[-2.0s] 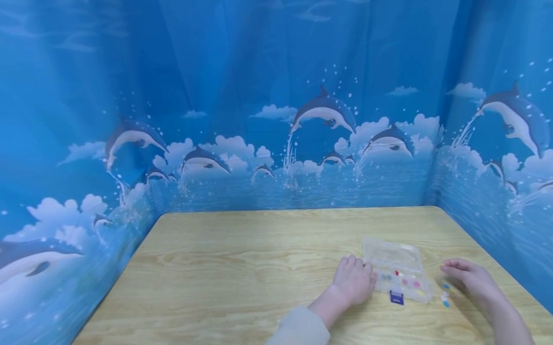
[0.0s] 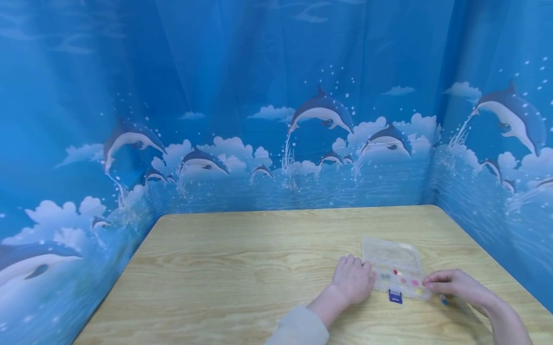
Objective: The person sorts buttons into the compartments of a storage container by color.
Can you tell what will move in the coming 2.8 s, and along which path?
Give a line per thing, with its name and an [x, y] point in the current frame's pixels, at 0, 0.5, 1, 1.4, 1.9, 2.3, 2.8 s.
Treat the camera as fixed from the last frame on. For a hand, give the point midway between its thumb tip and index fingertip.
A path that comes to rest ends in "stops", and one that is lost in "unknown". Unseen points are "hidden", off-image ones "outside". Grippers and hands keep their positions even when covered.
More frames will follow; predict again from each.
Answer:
right hand: [427, 285] [432, 275] [437, 275] [446, 275] [451, 282] [452, 287] [449, 288]

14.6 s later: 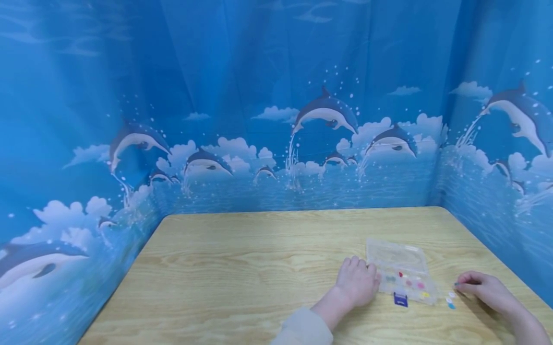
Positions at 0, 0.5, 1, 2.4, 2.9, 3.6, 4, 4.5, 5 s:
blue button: [456, 286] [456, 284] [456, 279] [429, 268] [419, 275] [413, 280] [409, 277] stops
right hand: [455, 284] [455, 282] [458, 281] [431, 268] [421, 276] [415, 281] [416, 282] [421, 272] [437, 269]

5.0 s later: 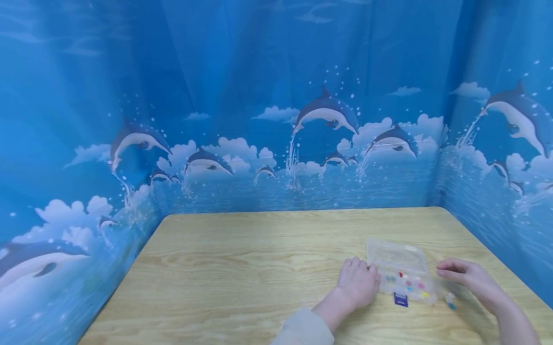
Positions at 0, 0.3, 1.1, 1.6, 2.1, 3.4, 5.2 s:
right hand: [438, 271] [447, 275] [453, 294] [453, 304] [453, 305] [448, 298] [447, 300]

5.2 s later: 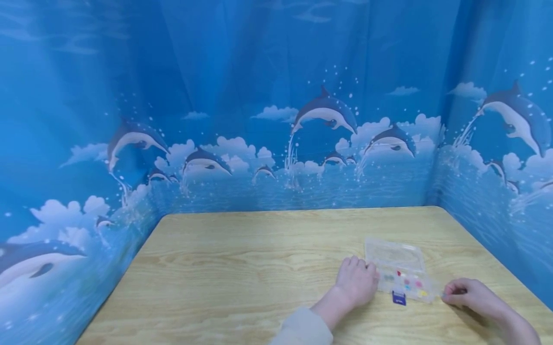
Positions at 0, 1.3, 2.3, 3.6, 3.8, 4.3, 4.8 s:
blue button: [443, 297] [446, 277] [432, 274] [411, 283] stops
right hand: [445, 298] [447, 278] [434, 275] [414, 283] [415, 282] [426, 273] [442, 274]

